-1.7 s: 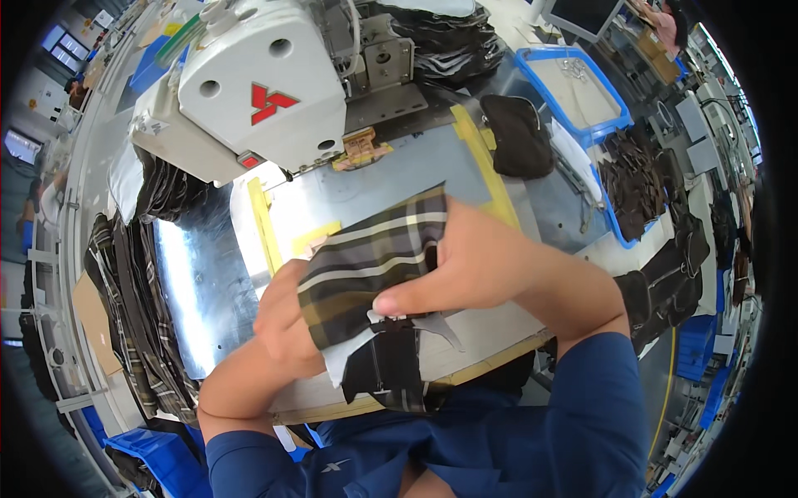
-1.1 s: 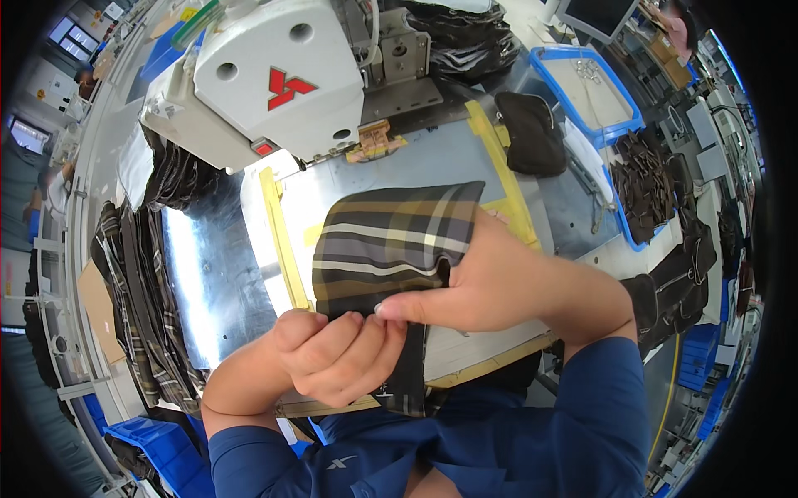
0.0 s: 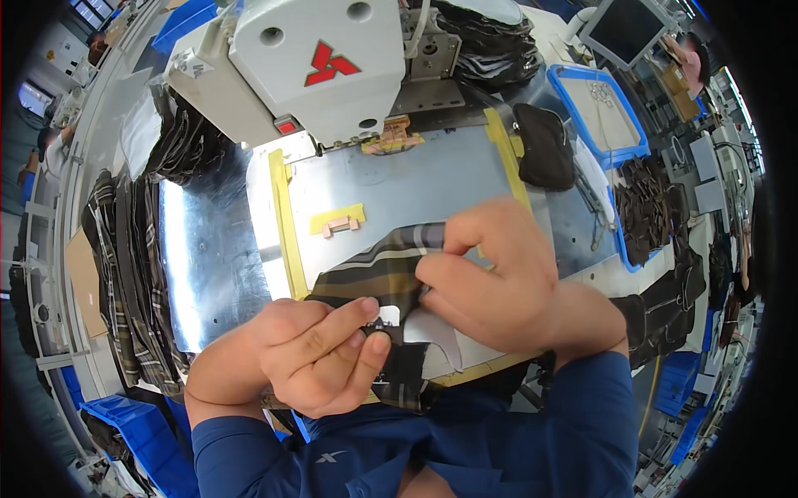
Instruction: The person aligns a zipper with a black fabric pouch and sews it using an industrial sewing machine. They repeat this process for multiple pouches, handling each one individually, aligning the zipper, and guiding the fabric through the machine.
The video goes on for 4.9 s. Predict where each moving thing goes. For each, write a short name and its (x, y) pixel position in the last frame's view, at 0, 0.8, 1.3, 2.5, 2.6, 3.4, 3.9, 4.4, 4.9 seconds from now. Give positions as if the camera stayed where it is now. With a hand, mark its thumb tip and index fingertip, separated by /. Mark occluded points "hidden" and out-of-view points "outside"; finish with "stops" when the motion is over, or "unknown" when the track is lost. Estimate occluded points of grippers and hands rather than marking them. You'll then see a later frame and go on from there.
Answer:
black zipper panel with plaid lining: (389, 299) (388, 328) (382, 323) (393, 313) (391, 312) (420, 265) (416, 244) (417, 256) (421, 252)
left hand: (363, 327)/(368, 340) (376, 319)/(376, 331) (358, 347)/(349, 319) (380, 333)/(386, 321) (380, 331)/(387, 321) (411, 248)/(389, 168) (408, 262)/(395, 176) (416, 265)/(399, 181) (414, 265)/(397, 180)
right hand: (437, 284)/(430, 267) (427, 320)/(408, 297) (431, 335)/(423, 319) (428, 333)/(419, 322) (428, 334)/(415, 321) (407, 164)/(426, 162) (419, 172)/(425, 147) (410, 220)/(407, 178) (408, 220)/(406, 179)

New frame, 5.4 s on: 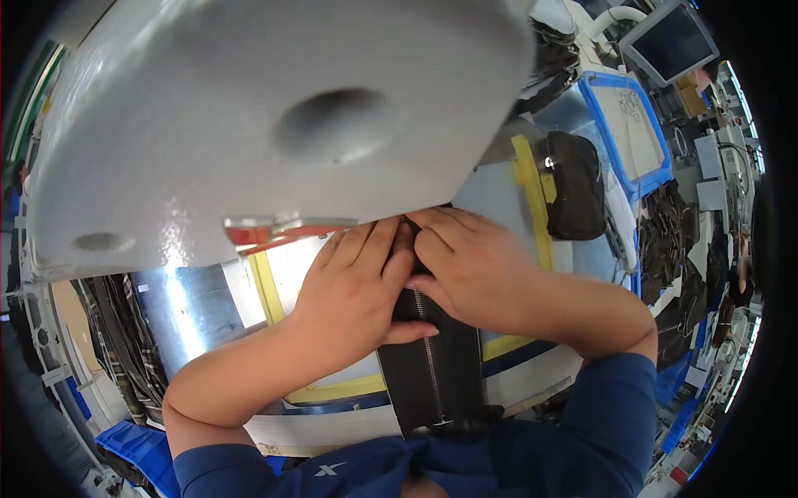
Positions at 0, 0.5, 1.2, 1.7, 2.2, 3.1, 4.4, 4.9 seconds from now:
black zipper panel with plaid lining: (424, 321) (426, 332) (423, 329) (428, 319) (431, 331) (428, 330) (425, 322) (400, 330)
small dark fabric tab: hidden hidden hidden (493, 181) (465, 203) (415, 242) (404, 225) hidden
left hand: (422, 328)/(405, 233) (407, 327)/(394, 231) (406, 316)/(391, 225) (425, 319)/(415, 244) (433, 326)/(435, 275) (433, 326)/(435, 280) (403, 301)/(392, 234) (389, 297)/(369, 236)
right hand: (417, 283)/(418, 233) (424, 267)/(435, 230) (648, 210)/(651, 207) (514, 191)/(516, 176) (437, 241)/(420, 221) (425, 241)/(418, 224) (422, 247)/(417, 224) (397, 244)/(395, 226)

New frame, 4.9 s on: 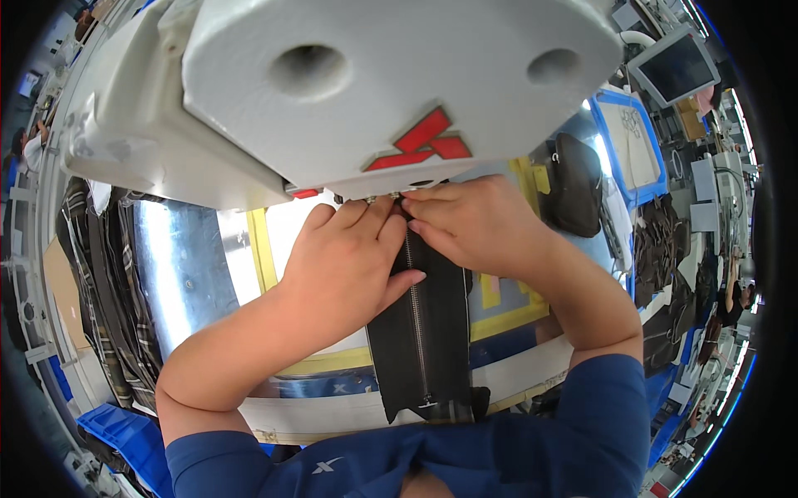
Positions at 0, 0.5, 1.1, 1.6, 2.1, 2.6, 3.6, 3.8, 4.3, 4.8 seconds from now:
black zipper panel with plaid lining: (416, 311) (408, 310) (410, 308) (416, 308) (432, 299) (444, 300) (446, 310) (445, 310) (446, 304) (445, 301)
left hand: (407, 278)/(393, 217) (403, 279)/(384, 222) (402, 279)/(385, 223) (402, 285)/(396, 214) (419, 284)/(412, 217) (426, 296)/(433, 245) (434, 298)/(439, 232) (436, 299)/(434, 223) (433, 313)/(427, 226) (434, 307)/(428, 218)
right hand: (419, 227)/(416, 211) (418, 232)/(408, 210) (422, 244)/(408, 212) (417, 246)/(411, 214) (636, 132)/(632, 124) (639, 157)/(637, 153) (453, 214)/(439, 208) (451, 216)/(433, 207) (451, 220)/(444, 207) (445, 197)/(442, 189)

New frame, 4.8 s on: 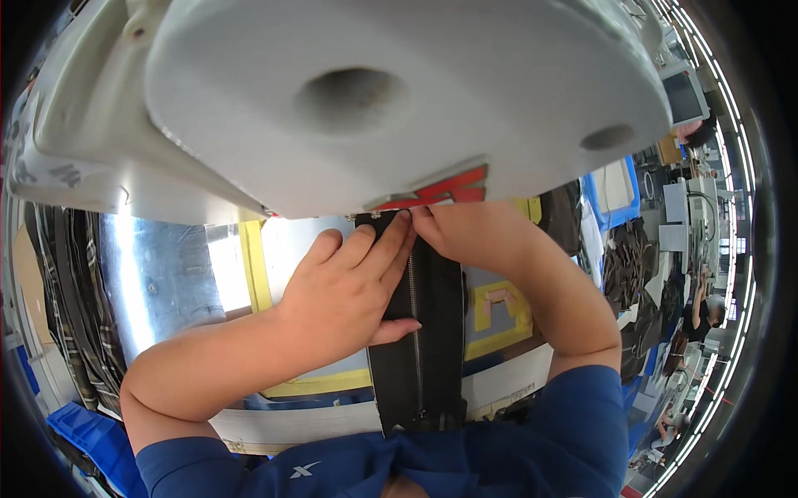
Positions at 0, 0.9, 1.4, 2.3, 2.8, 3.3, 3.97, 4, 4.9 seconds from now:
black zipper panel with plaid lining: (416, 317) (419, 321) (417, 321) (387, 322) (384, 328) (385, 335) (388, 342) stops
left hand: (404, 323)/(403, 233) (406, 321)/(397, 237) (398, 303)/(395, 224) (386, 291)/(368, 219) (392, 298)/(368, 225) (392, 310)/(361, 217) (395, 324)/(359, 215) (395, 322)/(359, 213) (391, 310)/(365, 214)
right hand: (422, 213)/(419, 204) (431, 247)/(418, 213) (428, 235)/(413, 208) (404, 227)/(396, 219) (391, 246)/(393, 215) (382, 273)/(385, 212) (375, 286)/(384, 207) stops

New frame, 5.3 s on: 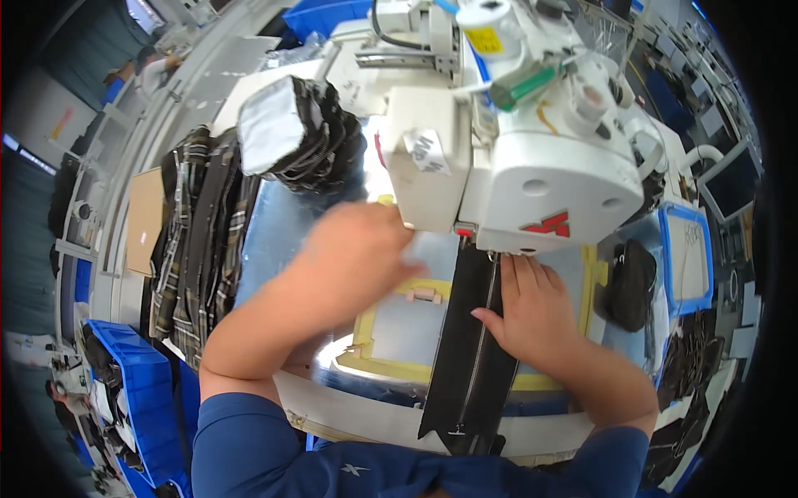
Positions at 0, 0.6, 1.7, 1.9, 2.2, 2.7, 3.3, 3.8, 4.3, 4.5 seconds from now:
black zipper panel with plaid lining: (476, 342) (474, 363) (491, 343) stops
black zip pouch with pale gray lining: (271, 124) (371, 309) (497, 336) (490, 337) (486, 334) (487, 337) (488, 336) (481, 330) (472, 301) (468, 305)
left hand: (417, 268)/(402, 230) (343, 359)/(347, 363) (456, 316)/(468, 309) (461, 314)/(471, 303) (465, 304)/(470, 293) (459, 311)/(468, 299) (469, 311)/(477, 303) (463, 286)/(455, 279) (445, 247)/(448, 228) (444, 243)/(447, 228)
right hand: (480, 315)/(506, 254) (456, 335)/(449, 288) (508, 335)/(509, 317) (502, 329)/(506, 315) (496, 314)/(505, 304) (504, 320)/(501, 307) (494, 314)/(497, 308) (497, 291)/(501, 289) (501, 243)/(511, 247) (499, 243)/(508, 249)

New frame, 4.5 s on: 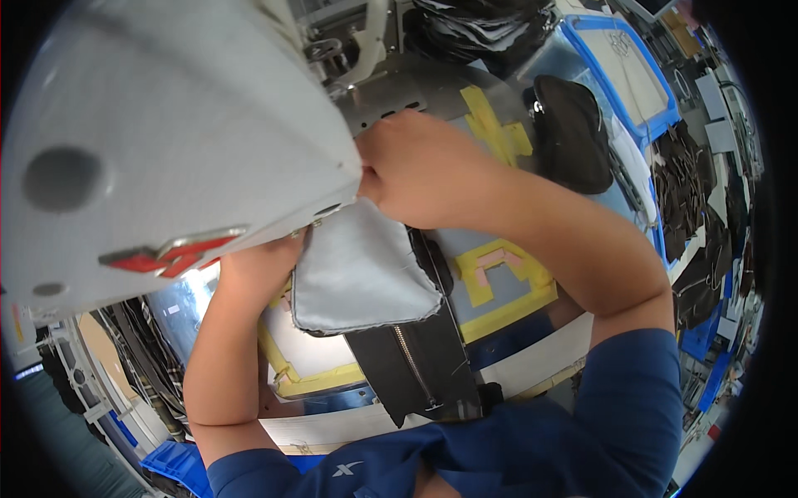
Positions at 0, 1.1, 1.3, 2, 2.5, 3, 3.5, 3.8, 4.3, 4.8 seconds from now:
black zip pouch with pale gray lining: (364, 270) (363, 253) (371, 249) (382, 238) (394, 234) (375, 245) (391, 246) (375, 248) (369, 241) (370, 235)
left hand: (306, 212)/(297, 193) (306, 206)/(299, 187) (308, 215)/(300, 196) (318, 217)/(308, 192) (321, 197)/(318, 178) (323, 298)/(306, 251) (384, 324)/(382, 246) (374, 329)/(372, 248) (378, 326)/(365, 252) (379, 325)/(361, 253)
right hand: (361, 177)/(381, 174) (375, 168)/(380, 161) (376, 166)/(392, 157) (376, 159)/(386, 155) (386, 165)/(380, 151) (386, 164)/(399, 158) (379, 159)/(400, 155) (370, 169)/(385, 162) (381, 178)/(364, 165) (387, 190)/(380, 162)

